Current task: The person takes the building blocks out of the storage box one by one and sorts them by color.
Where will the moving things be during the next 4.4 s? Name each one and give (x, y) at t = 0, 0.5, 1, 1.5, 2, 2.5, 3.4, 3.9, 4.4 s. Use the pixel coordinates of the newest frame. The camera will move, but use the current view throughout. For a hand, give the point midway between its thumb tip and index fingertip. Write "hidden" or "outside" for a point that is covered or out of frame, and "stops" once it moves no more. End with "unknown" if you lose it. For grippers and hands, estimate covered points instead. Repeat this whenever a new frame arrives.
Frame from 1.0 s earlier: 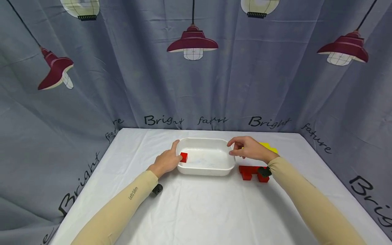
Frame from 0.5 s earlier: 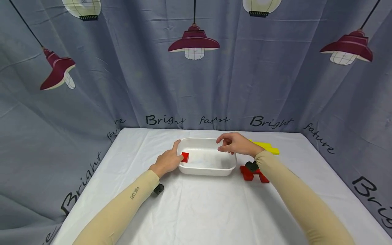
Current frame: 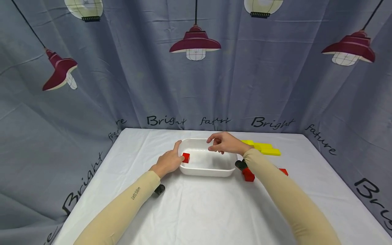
small red cube block: (186, 158) (186, 158) (186, 158) (186, 158) (186, 158) (186, 157) (190, 155) (193, 153) (200, 151)
right hand: (212, 147) (204, 149) (199, 151) (195, 153) (193, 156) (194, 157) (197, 155) (201, 152) (208, 151)

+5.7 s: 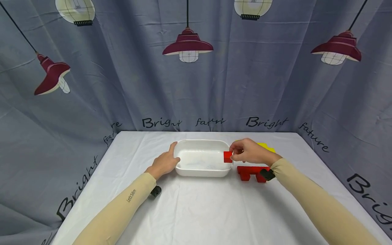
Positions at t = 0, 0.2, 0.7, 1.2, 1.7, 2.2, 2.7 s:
small red cube block: (228, 157) (233, 159) (247, 164) (262, 166) (274, 169) (278, 175) (279, 179)
right hand: (236, 157) (241, 158) (255, 162) (271, 165) (283, 167) (288, 174) (287, 178)

